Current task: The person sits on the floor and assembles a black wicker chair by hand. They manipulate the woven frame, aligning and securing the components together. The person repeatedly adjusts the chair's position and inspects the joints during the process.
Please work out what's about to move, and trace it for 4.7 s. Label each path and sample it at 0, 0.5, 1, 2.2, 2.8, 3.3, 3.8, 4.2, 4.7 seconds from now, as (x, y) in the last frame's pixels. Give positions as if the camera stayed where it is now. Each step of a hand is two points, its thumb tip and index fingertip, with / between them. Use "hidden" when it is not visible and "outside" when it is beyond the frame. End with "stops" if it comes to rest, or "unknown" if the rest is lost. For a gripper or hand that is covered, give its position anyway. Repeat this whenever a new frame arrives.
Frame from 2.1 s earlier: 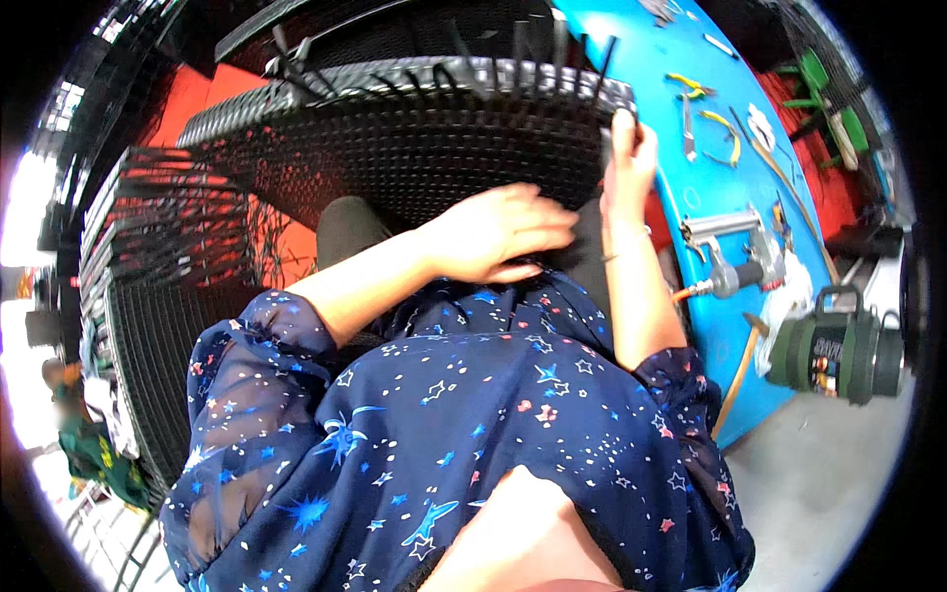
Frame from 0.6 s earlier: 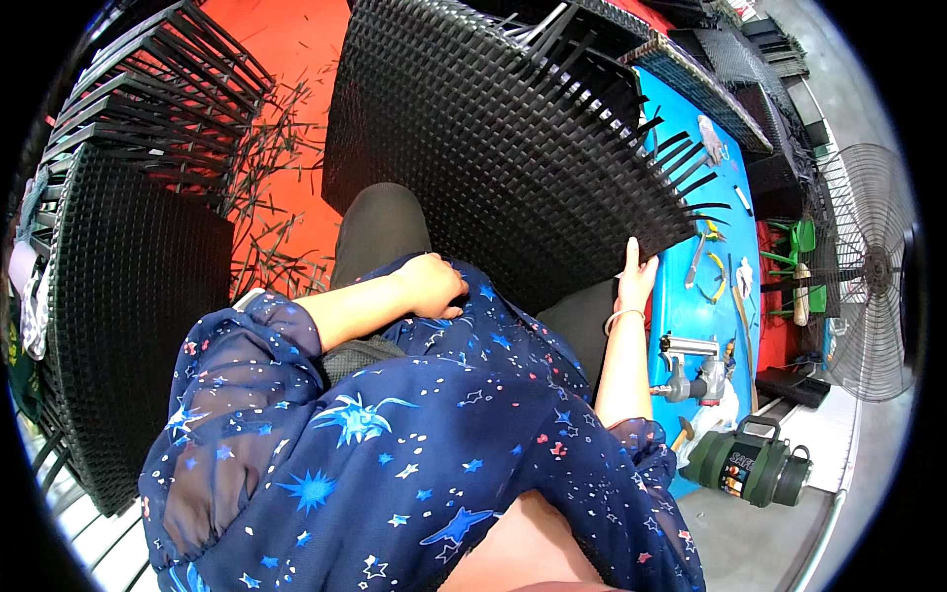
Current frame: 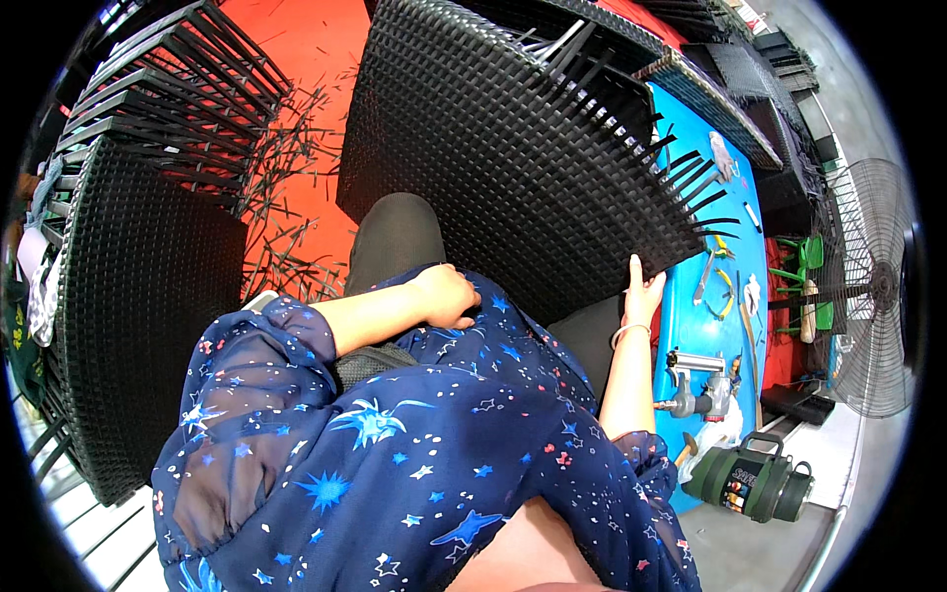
black woven wicker panel: (503, 163) (507, 164) (527, 172) (516, 186) (519, 183) (512, 157) (479, 170) (455, 176) (457, 168)
left hand: (466, 326)/(467, 305) (466, 323)/(469, 304) (551, 249)/(576, 161) unknown
right hand: (635, 258)/(649, 253) (631, 258)/(648, 253) (628, 255)/(645, 248) (628, 258)/(647, 249) (624, 238)/(637, 234) (687, 257)/(672, 237) (682, 241)/(669, 214) (677, 223)/(675, 210) (598, 253)/(637, 243)

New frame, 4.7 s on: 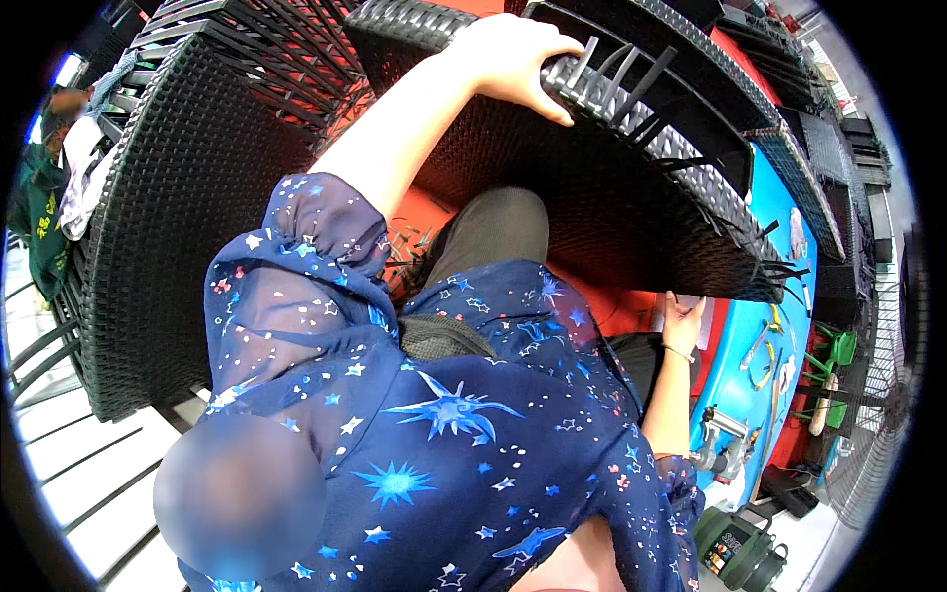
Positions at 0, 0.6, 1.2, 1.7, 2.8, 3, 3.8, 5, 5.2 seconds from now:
black woven wicker panel: (570, 175) (581, 171) (590, 158) (599, 162) (598, 162) (599, 162) (602, 165) (578, 153) (577, 153)
left hand: (564, 118)/(574, 51) (570, 106)/(576, 46) (615, 51)/(593, 42) (614, 33)/(596, 37) (611, 34)/(592, 40) unknown
right hand: (669, 293)/(705, 294) (641, 295)/(667, 280) (602, 326)/(612, 314) (603, 329)/(614, 318) (605, 327)/(614, 317) (605, 327)/(615, 317) (606, 327)/(615, 318) (611, 322)/(618, 312) (610, 321)/(618, 310)

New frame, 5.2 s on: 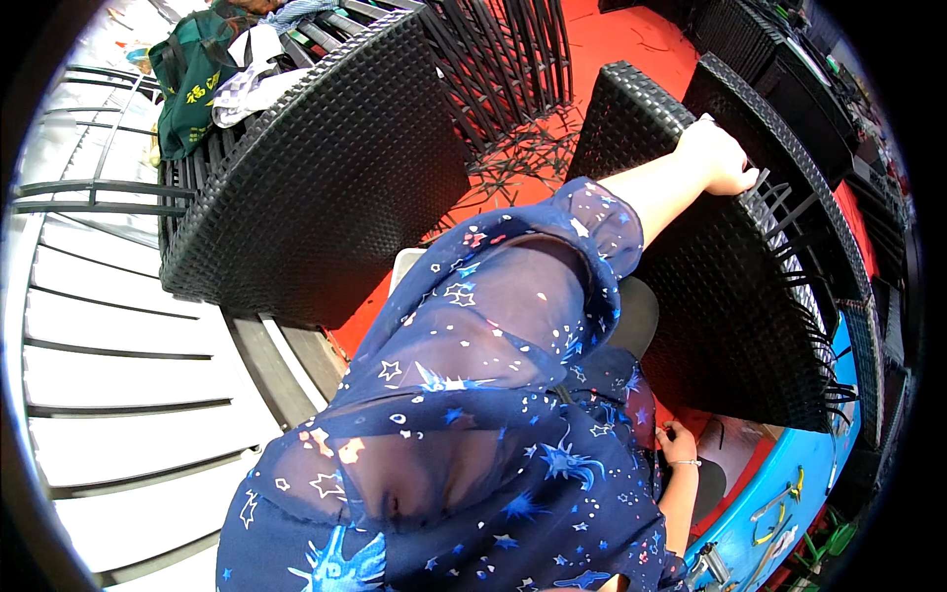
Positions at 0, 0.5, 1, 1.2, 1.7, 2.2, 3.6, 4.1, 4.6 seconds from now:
black woven wicker panel: (695, 266) (694, 265) (695, 277) (697, 284) (700, 291) (698, 291) (698, 291) (702, 312) (710, 320)
left hand: (751, 178)/(728, 175) (750, 179)/(729, 174) (728, 175)/(712, 164) (736, 175)/(714, 161) (728, 164)/(707, 158) (728, 163)/(706, 158) (722, 159)/(704, 153) (702, 177)/(685, 166) (687, 165)/(675, 159)
right hand: (656, 431)/(666, 425) (655, 430)/(665, 424) (649, 428)/(658, 423) (647, 430)/(657, 424) (645, 426)/(655, 420) (643, 426)/(654, 419) (644, 424)/(654, 420) (715, 432)/(724, 428) (777, 461)/(825, 467)

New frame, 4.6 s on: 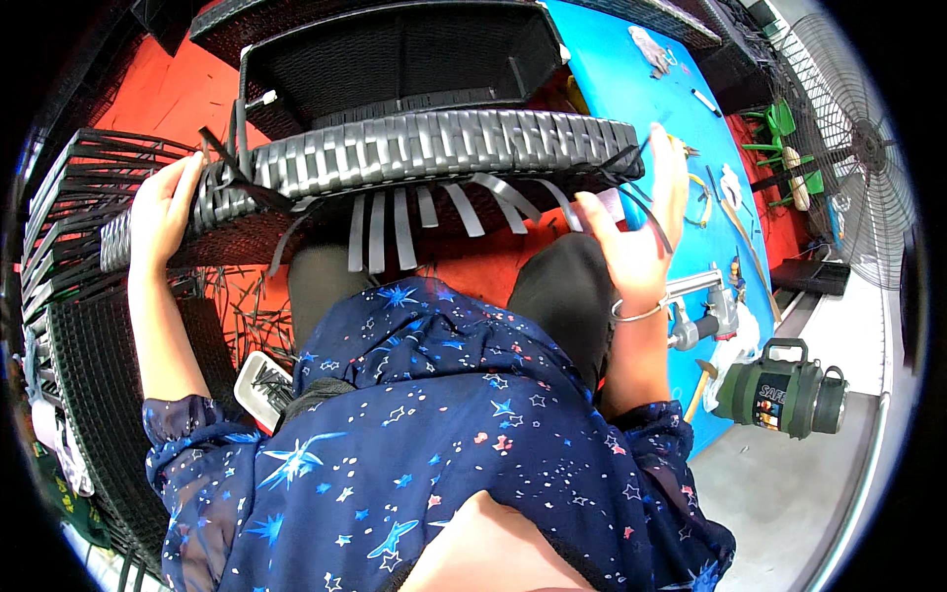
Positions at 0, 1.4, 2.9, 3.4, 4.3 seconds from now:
black woven wicker panel: (377, 185) (359, 191) (382, 157) (376, 140) (355, 152)
left hand: (196, 163)/(199, 162) (207, 143)/(208, 144) (204, 88)/(205, 105) (235, 110)/(200, 94) (253, 142)/(192, 126)
right hand: (584, 194)/(648, 137) (471, 323)/(470, 292) (470, 321)/(472, 307) (476, 318)/(477, 303) (477, 313)/(475, 302)

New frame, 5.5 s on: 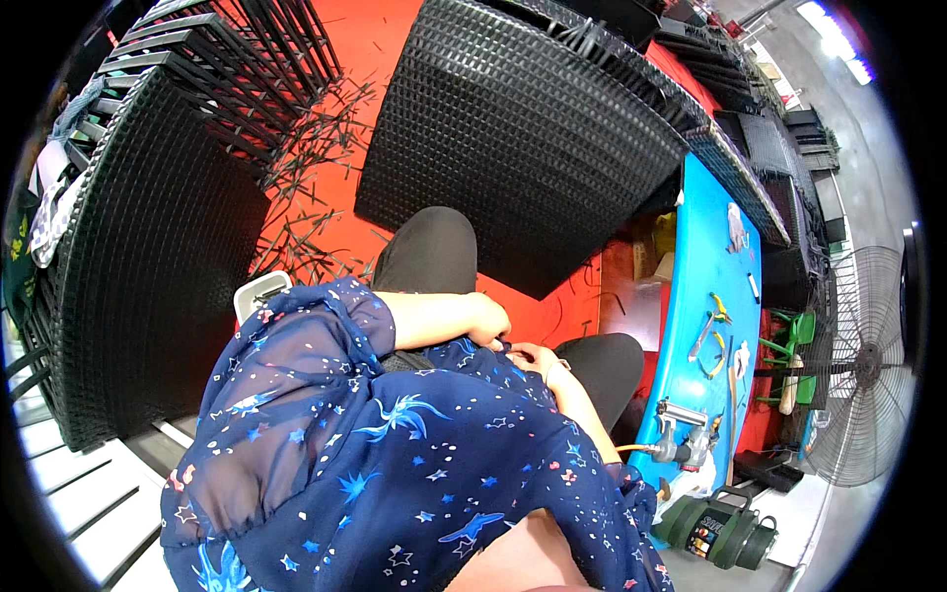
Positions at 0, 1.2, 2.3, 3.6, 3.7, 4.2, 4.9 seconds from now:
black woven wicker panel: (511, 148) (511, 148) (514, 154) (537, 212) (540, 211) (517, 239) (515, 270)
left hand: (496, 354)/(499, 338) (495, 333)/(500, 317) (498, 67)/(508, 24) (446, 136)/(459, 83) (444, 131)/(456, 76) (460, 123)/(469, 86) (458, 282)/(483, 243)
right hand: (507, 360)/(509, 353) (511, 363)/(507, 348) (506, 319)/(506, 306) (517, 320)/(515, 298) (518, 316)/(515, 293) (503, 302)/(498, 287) (645, 330)/(659, 272)

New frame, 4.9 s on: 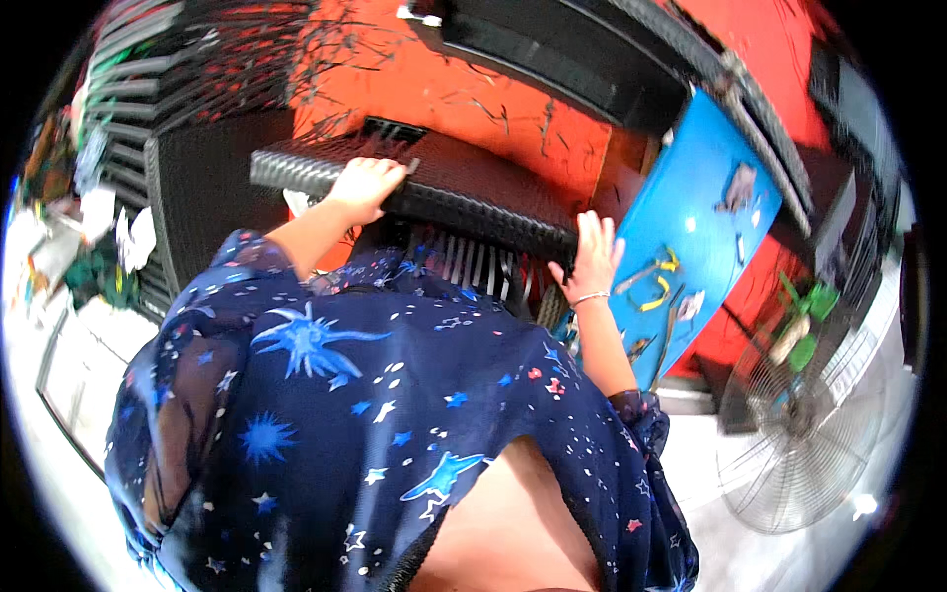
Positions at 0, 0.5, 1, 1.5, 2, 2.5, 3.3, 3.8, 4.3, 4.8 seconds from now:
black woven wicker panel: (436, 189) (399, 182) (314, 168) (355, 3) outside outside outside outside outside hidden
black woven wicker panel: (215, 185) (215, 185) (215, 185) (215, 185) (215, 185) (215, 185) (215, 185) (215, 185) (287, 135) (338, 64)
left hand: (379, 209)/(402, 171) (354, 206)/(348, 166) (287, 254)/(251, 223) (339, 70)/(302, 62) outside unknown
right hand: (556, 264)/(587, 218) (555, 185)/(536, 135) (438, 59)/(373, 35) outside unknown

